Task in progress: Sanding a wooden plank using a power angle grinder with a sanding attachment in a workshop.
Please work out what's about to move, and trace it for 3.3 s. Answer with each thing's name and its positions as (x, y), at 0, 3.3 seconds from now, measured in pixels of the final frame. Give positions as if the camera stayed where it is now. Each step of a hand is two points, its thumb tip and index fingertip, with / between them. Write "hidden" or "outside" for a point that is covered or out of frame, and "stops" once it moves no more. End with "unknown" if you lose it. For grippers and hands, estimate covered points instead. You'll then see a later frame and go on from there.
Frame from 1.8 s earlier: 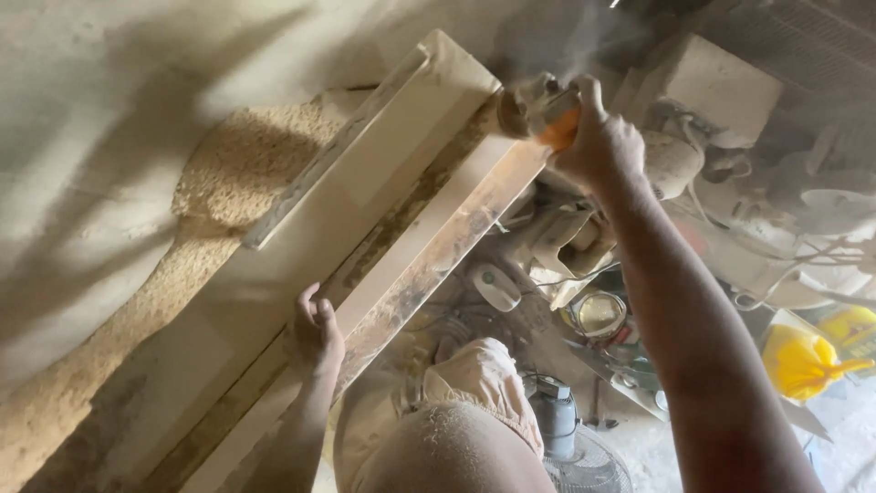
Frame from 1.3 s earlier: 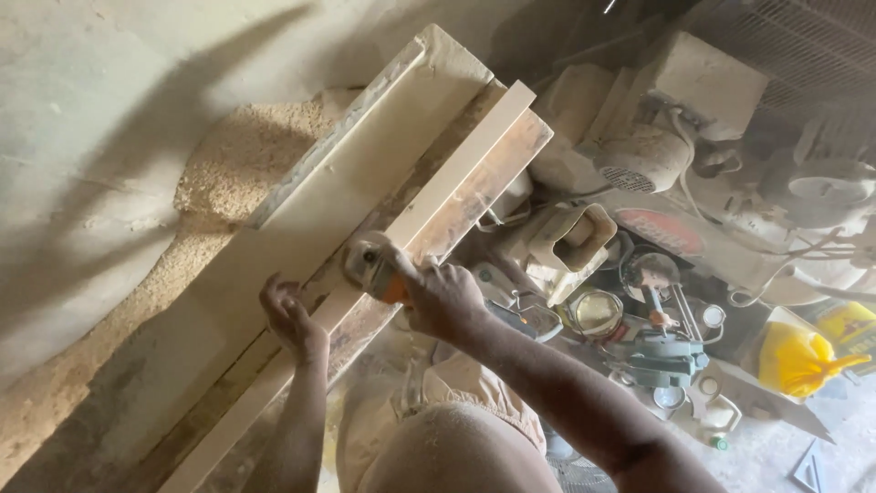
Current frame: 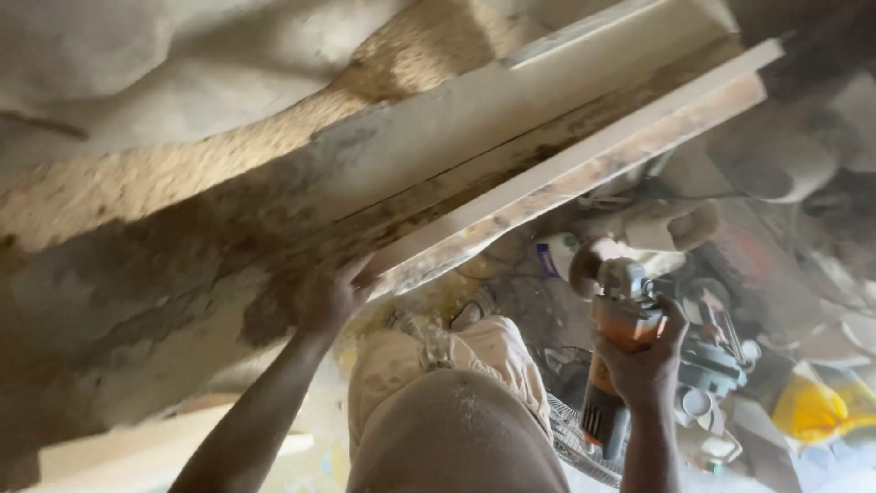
narrow wooden plank: (568, 162) outside
left hand: (386, 280)/(371, 250) outside

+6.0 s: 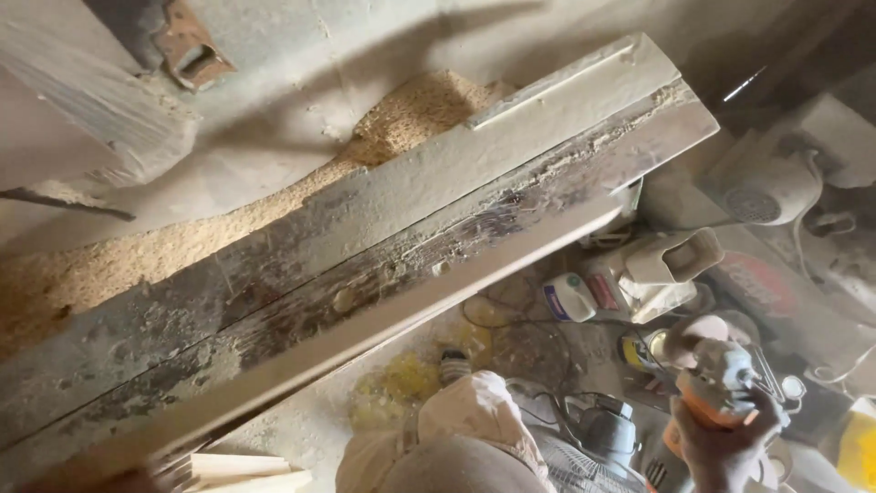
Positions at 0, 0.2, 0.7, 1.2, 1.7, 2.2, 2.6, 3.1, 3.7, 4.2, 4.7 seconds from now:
orange angle grinder with sanding disc: (712, 397) (678, 380) (537, 405) (454, 490) (316, 442) (261, 433) (237, 449) (281, 410) (357, 352) (324, 361) (437, 297)
narrow wooden plank: (376, 326) (424, 280) (455, 287) (456, 256) (386, 286) (425, 277) (414, 279) (391, 288) (385, 290) (384, 289) (403, 286)
left hand: outside/(59, 474) (236, 357)/(245, 358) (325, 372)/(316, 413) (321, 352)/(315, 326) (328, 319)/(365, 293) (371, 308)/(393, 303) (360, 307)/(382, 303) (385, 335)/(384, 287) (248, 327)/(268, 306) (233, 338)/(263, 304) (266, 343)/(283, 320)
right hand: (680, 402)/(757, 393) (648, 387)/(719, 373) (521, 408)/(572, 383) (430, 492)/(486, 478) (318, 463)/(327, 422) (269, 439)/(260, 403) (247, 459)/(242, 408) (293, 416)/(298, 373) (358, 388)/(372, 334) (330, 402)/(340, 360) (439, 328)/(452, 278)

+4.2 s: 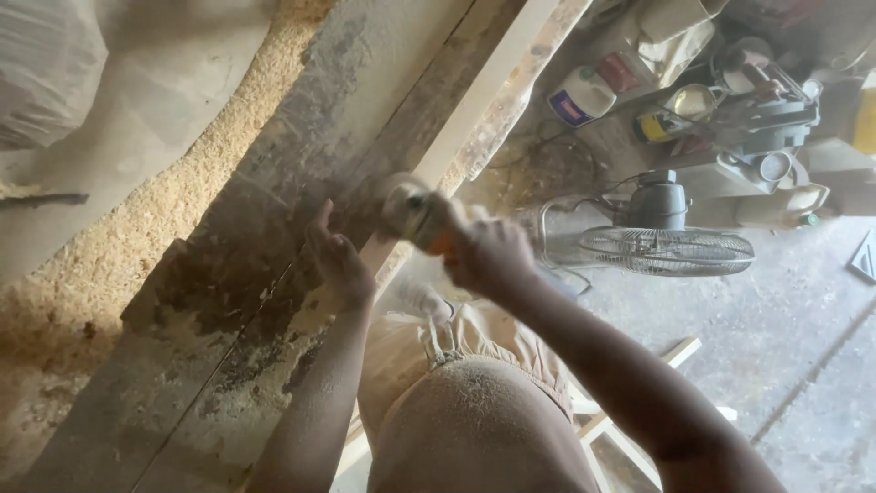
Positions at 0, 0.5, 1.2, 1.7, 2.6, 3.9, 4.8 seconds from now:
orange angle grinder with sanding disc: (430, 226) (529, 97) (510, 103) outside outside outside (436, 214)
narrow wooden plank: (468, 112) (478, 103) (506, 50) (492, 68) outside (537, 5) (471, 99)
left hand: (332, 239)/(328, 198) (365, 232)/(355, 209) (367, 232)/(355, 223) (374, 237)/(372, 247) (489, 28)/(471, 29) (485, 19)/(462, 16) (255, 229)/(269, 226)
right hand: (458, 262)/(448, 217) (543, 134)/(543, 62) (534, 128)/(515, 59) outside outside outside (458, 243)/(435, 187)

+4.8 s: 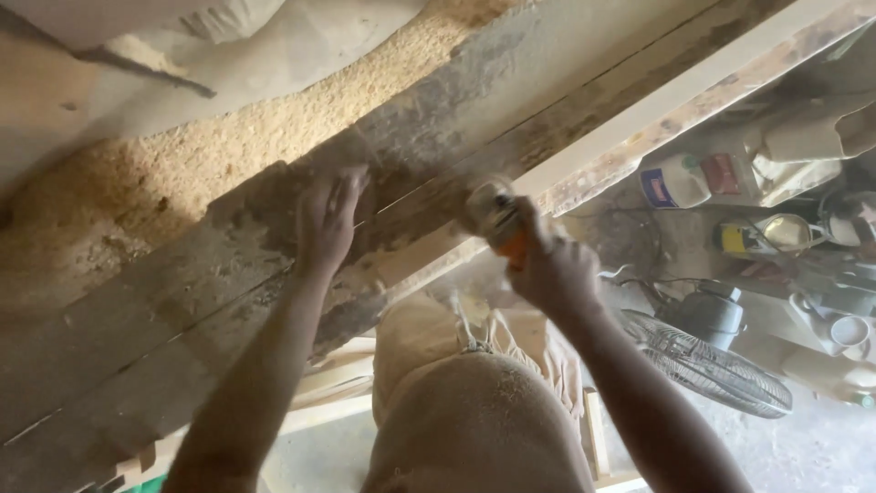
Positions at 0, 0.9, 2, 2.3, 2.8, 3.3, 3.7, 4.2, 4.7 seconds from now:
orange angle grinder with sanding disc: (509, 233) (686, 353) (466, 263) (479, 245) (543, 203) (511, 199) (663, 127) (648, 130) (696, 93)
narrow wooden plank: (589, 145) (661, 89) (596, 128) (604, 125) (605, 119) (597, 122) (593, 125) (618, 105) (616, 111)
left hand: (351, 180)/(361, 181) (489, 199)/(492, 168) (569, 187)/(555, 152) (570, 184)/(564, 157) (610, 68)/(593, 82) (430, 167)/(430, 138) (454, 161)/(449, 150) (445, 178)/(426, 168) (454, 181)/(455, 172)
right hand: (517, 267)/(520, 209) (658, 384)/(722, 346) (469, 271)/(467, 227) (486, 253)/(496, 201) (553, 226)/(571, 177) (515, 244)/(536, 183) (646, 160)/(695, 102) (640, 166)/(668, 140) (710, 105)/(731, 61)

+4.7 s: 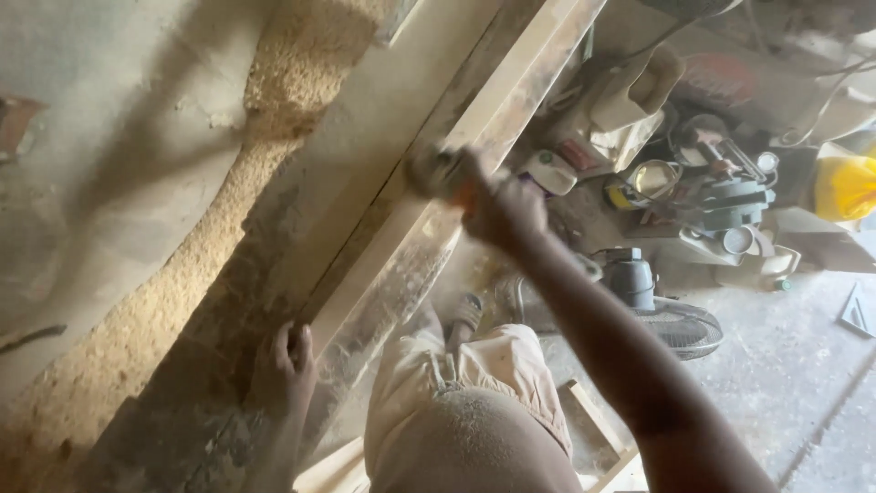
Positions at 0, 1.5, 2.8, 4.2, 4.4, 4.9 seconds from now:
orange angle grinder with sanding disc: (454, 185) outside (557, 38) (316, 379) (296, 421) (518, 413)
narrow wooden plank: (418, 203) (508, 63) (505, 64) (396, 221) (396, 221) (418, 208)
left hand: (303, 331)/(299, 324) (440, 125)/(425, 123) (449, 118)/(420, 109) (121, 384)/(153, 346) (151, 344)/(190, 305) (319, 354)/(305, 336)
right hand: (472, 189)/(466, 152) (645, 4)/outside (566, 72)/(568, 14) (341, 399)/(291, 352) (322, 450)/(293, 409) (499, 440)/(536, 387)

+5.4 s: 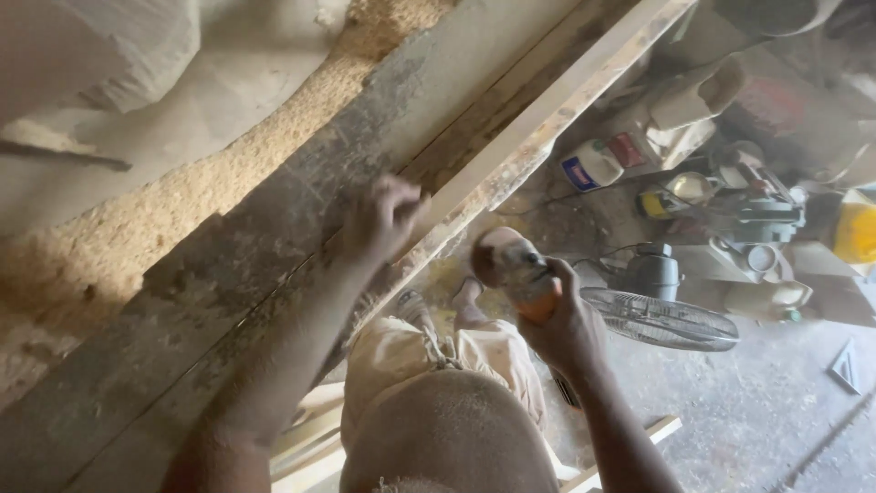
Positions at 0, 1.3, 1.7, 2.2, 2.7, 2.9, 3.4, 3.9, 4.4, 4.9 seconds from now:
orange angle grinder with sanding disc: (531, 285) (415, 287) (437, 263) (457, 223) (493, 194) (526, 165) (515, 167) (608, 98) (574, 113) (710, 16)
narrow wooden plank: (527, 123) (531, 127) (528, 128) (536, 116) (537, 116) (531, 122) (539, 122) (535, 121) (554, 102) (556, 102)
left hand: (428, 201)/(423, 195) (541, 183)/(505, 164) (545, 185)/(501, 162) (435, 97)/(457, 65) (380, 190)/(374, 166) (382, 191)/(376, 167) (395, 194)/(384, 178) (418, 198)/(399, 180) (460, 168)/(443, 144) (495, 131)/(476, 119)
right hand: (518, 319)/(546, 266) (422, 315)/(418, 271) (435, 290)/(439, 244) (472, 251)/(469, 195) (501, 230)/(505, 170) (526, 200)/(541, 142) (525, 206)/(534, 146) (622, 137)/(637, 69) (582, 156)/(593, 96) (715, 58)/outside

